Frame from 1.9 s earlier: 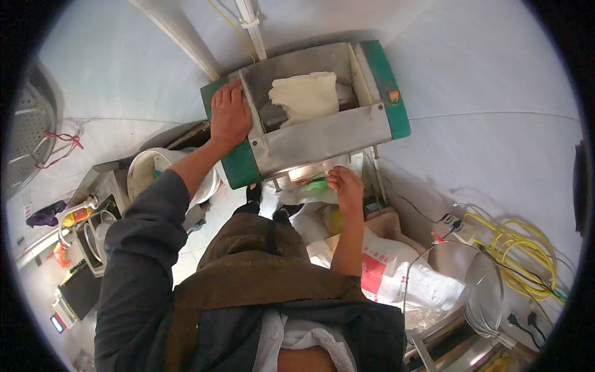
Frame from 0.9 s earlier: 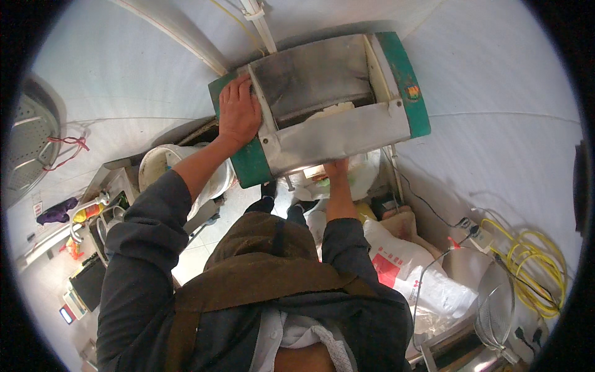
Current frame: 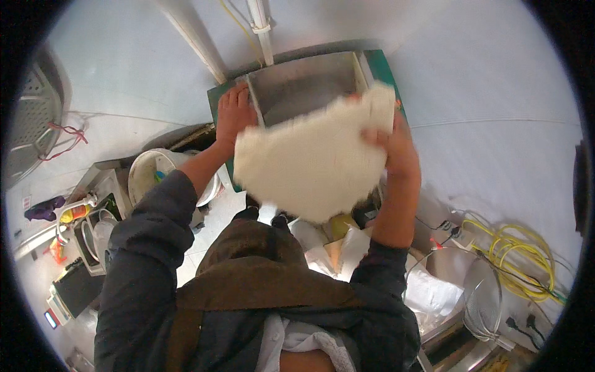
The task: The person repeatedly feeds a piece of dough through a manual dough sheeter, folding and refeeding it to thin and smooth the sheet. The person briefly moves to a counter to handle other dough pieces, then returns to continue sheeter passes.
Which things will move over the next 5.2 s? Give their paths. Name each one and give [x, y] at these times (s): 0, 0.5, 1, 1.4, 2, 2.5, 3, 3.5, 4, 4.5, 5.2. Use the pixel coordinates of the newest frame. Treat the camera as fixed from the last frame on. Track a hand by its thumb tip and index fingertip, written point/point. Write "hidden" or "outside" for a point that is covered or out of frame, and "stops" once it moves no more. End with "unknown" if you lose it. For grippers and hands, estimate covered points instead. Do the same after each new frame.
pale dough sheet: [314, 158] [315, 93] [316, 113] [316, 113] [299, 176] [324, 212] [290, 75] [286, 94] [299, 113] [299, 113] [302, 180]
right hand: [361, 130]/[357, 104] [333, 80]/[342, 79] [371, 158]/[360, 154] [319, 152]/[324, 141] [304, 160]/[311, 149] [335, 201]/[340, 199] [326, 58]/[323, 58] [309, 99]/[313, 87] [354, 143]/[341, 137] [302, 160]/[304, 148] [304, 166]/[313, 162]

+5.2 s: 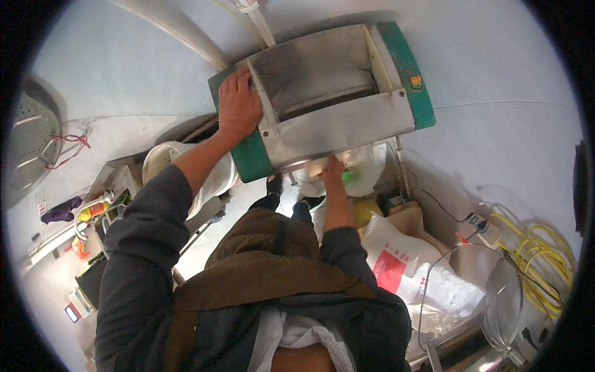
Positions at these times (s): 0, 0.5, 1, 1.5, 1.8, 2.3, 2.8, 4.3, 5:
pale dough sheet: [316, 167] [356, 225] [310, 64] [314, 89] [325, 99] [325, 99] [327, 166] [311, 82] [311, 82]
right hand: [321, 152]/[331, 147] [364, 224]/[374, 207] [340, 49]/[348, 33] [340, 74]/[352, 57] [357, 153]/[344, 154] [321, 137]/[324, 125] [334, 154]/[340, 148] [356, 100]/[361, 96] [352, 128]/[340, 118]

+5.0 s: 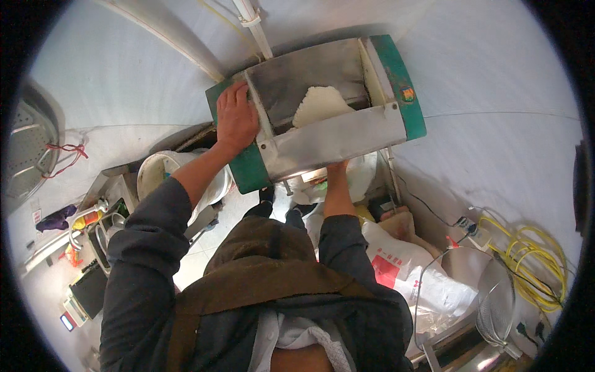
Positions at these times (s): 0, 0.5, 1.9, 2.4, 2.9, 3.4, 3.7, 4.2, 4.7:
pale dough sheet: [322, 106] [326, 178] [307, 82] [323, 105] [323, 105] [326, 174] [340, 196] [308, 167] [311, 82]
left hand: [250, 102]/[246, 86] [265, 98]/[264, 82] [251, 102]/[249, 85] [250, 102]/[247, 85] [249, 102]/[246, 86] [245, 102]/[242, 85] [247, 100]/[244, 83] [252, 104]/[250, 86] [254, 103]/[249, 84]
right hand: [347, 137]/[336, 127] [339, 162]/[340, 157] [338, 89]/[352, 79] [361, 155]/[351, 148] [346, 133]/[339, 125] [339, 157]/[336, 153] [348, 185]/[354, 178] [386, 126]/[385, 95] [333, 77]/[339, 66]

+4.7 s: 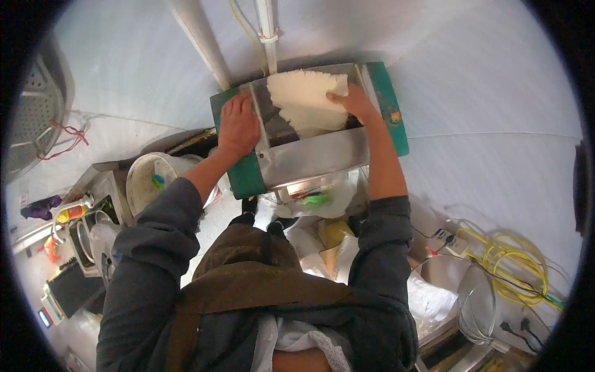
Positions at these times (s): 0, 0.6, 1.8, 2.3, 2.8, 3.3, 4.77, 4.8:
pale dough sheet: [308, 100] [309, 122] [320, 209] [313, 97] [314, 101] [308, 118] [329, 228] [332, 230]
right hand: [327, 97]/[333, 88] [349, 176]/[340, 170] [326, 200]/[332, 200] [343, 77]/[340, 73] [333, 102]/[340, 92] [351, 182]/[344, 176] [332, 227]/[339, 214] [334, 234]/[341, 218]

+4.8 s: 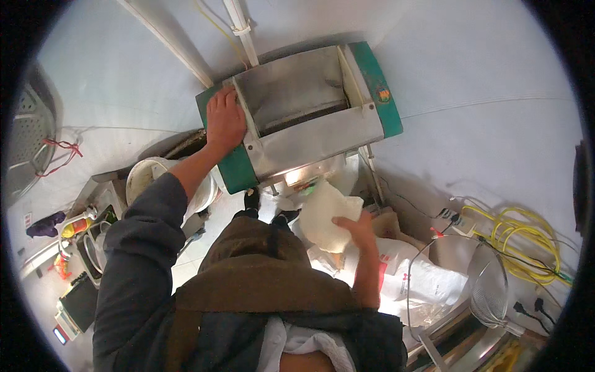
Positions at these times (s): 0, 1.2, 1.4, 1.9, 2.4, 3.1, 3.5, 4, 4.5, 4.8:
pale dough sheet: [328, 216] [302, 97] [302, 97] [302, 97] [312, 167] [315, 142] [296, 69] [310, 99] stops
right hand: [334, 221]/[340, 205] [355, 156]/[344, 147] [344, 161]/[335, 155] [323, 144]/[317, 136] [312, 165]/[317, 155] [357, 145]/[356, 116] [315, 65]/[321, 55] [343, 125]/[334, 121] [334, 145]/[323, 134] [303, 145]/[317, 133]

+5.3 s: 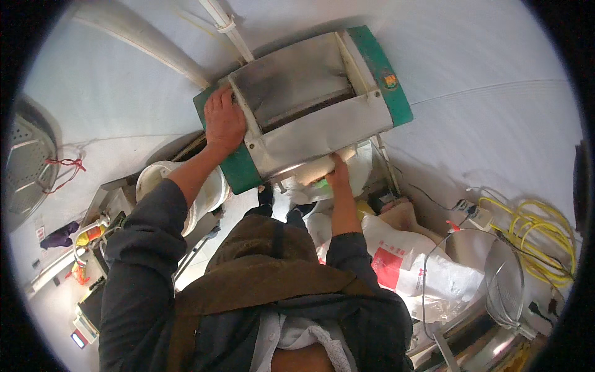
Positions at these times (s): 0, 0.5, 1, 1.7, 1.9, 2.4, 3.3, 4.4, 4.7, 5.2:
pale dough sheet: [319, 167] [296, 226] [285, 57] [326, 102] [326, 102] [326, 102] [336, 207] [293, 94] stops
right hand: [331, 153]/[329, 150] [347, 211]/[351, 184] [317, 49]/[324, 42] [379, 149]/[373, 144] [341, 146]/[336, 140] [337, 130]/[327, 121] [335, 205]/[342, 194] [322, 89]/[330, 80] [374, 158]/[368, 152] [324, 134]/[327, 122]

